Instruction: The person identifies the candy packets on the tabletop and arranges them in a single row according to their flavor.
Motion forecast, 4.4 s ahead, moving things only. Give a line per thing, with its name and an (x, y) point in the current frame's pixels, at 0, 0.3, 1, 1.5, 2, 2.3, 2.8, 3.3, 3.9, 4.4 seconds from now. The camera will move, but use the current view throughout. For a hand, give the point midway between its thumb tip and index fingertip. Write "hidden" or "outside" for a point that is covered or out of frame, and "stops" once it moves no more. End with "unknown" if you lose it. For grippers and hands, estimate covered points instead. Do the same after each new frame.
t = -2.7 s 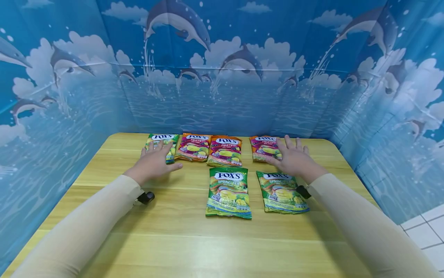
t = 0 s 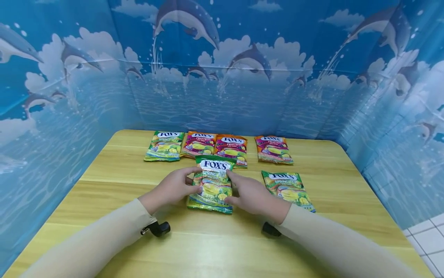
green Fox's candy packet: (212, 185) (184, 180) (132, 183) (119, 180) (113, 178) (113, 177) (111, 177) (111, 177) (112, 177) (111, 180)
left hand: (210, 178) (184, 173) (135, 177) (121, 175) (115, 172) (115, 172) (113, 172) (113, 172) (113, 173) (169, 159)
right hand: (231, 184) (204, 179) (151, 180) (137, 178) (132, 175) (132, 174) (131, 174) (131, 174) (136, 171) (200, 168)

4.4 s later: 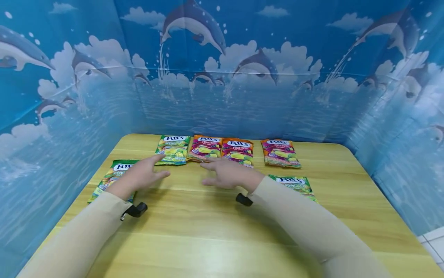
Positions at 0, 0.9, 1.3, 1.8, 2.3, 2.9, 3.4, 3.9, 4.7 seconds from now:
green Fox's candy packet: (296, 189) (295, 199) (298, 200) (298, 200) (297, 201) (293, 197) (268, 188) (231, 183) (179, 187)
left hand: (176, 163) (278, 184) (291, 189) (291, 191) (291, 192) (289, 188) (266, 178) (232, 172) (183, 177)
right hand: (207, 173) (306, 189) (307, 193) (307, 194) (307, 194) (305, 192) (281, 181) (245, 174) (197, 179)

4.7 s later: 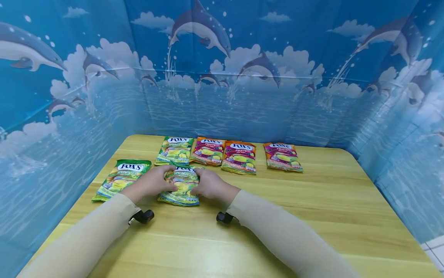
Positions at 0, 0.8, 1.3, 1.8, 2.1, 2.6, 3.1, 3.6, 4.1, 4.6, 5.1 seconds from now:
green Fox's candy packet: (181, 186) (164, 185) stops
left hand: (186, 177) (168, 179) (166, 183) (166, 184) (166, 185) (166, 185) (165, 185) (168, 156) (176, 151) stops
right hand: (199, 179) (183, 185) stops

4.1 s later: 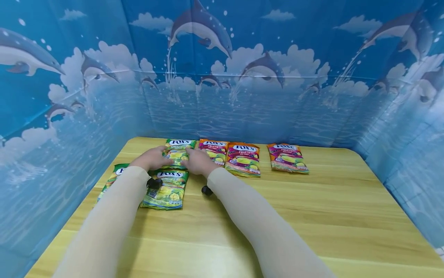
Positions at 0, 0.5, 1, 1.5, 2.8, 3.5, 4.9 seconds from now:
green Fox's candy packet: (178, 154) (179, 153) (179, 153) (180, 150) (193, 159) (204, 176) (209, 193)
left hand: (178, 154) (180, 155) (177, 153) (178, 148) (194, 154) (203, 170) (208, 191)
right hand: (189, 155) (190, 157) (191, 157) (193, 152) (211, 154) (220, 171) (228, 190)

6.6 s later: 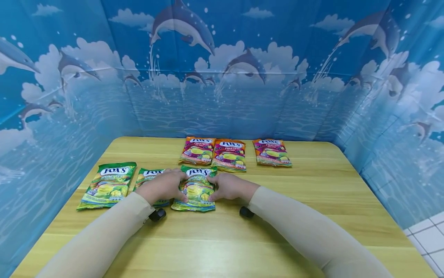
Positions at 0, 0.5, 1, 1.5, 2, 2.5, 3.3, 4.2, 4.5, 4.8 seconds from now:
left hand: (196, 189) (196, 189) (196, 189) (196, 188) (196, 189) (196, 182) (195, 153) stops
right hand: (213, 187) (213, 187) (213, 188) (213, 188) (213, 187) (216, 182) (214, 152) (211, 152) stops

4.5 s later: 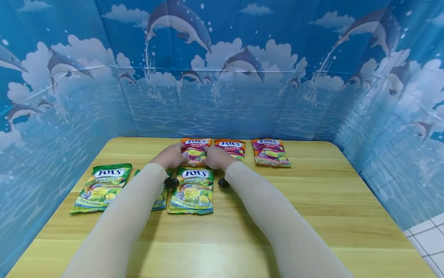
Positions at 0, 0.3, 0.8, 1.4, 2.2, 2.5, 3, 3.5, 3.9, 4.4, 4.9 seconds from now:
orange and purple Fox's candy packet: (196, 152) (195, 152) (195, 149) (208, 149) (227, 165) (231, 173) (234, 185) (236, 189) stops
left hand: (195, 152) (195, 151) (195, 148) (207, 147) (226, 163) (229, 171) (233, 185) (233, 189) (233, 192) stops
right hand: (208, 154) (208, 154) (209, 149) (222, 147) (244, 162) (247, 170) (251, 182) (253, 187) (254, 190) stops

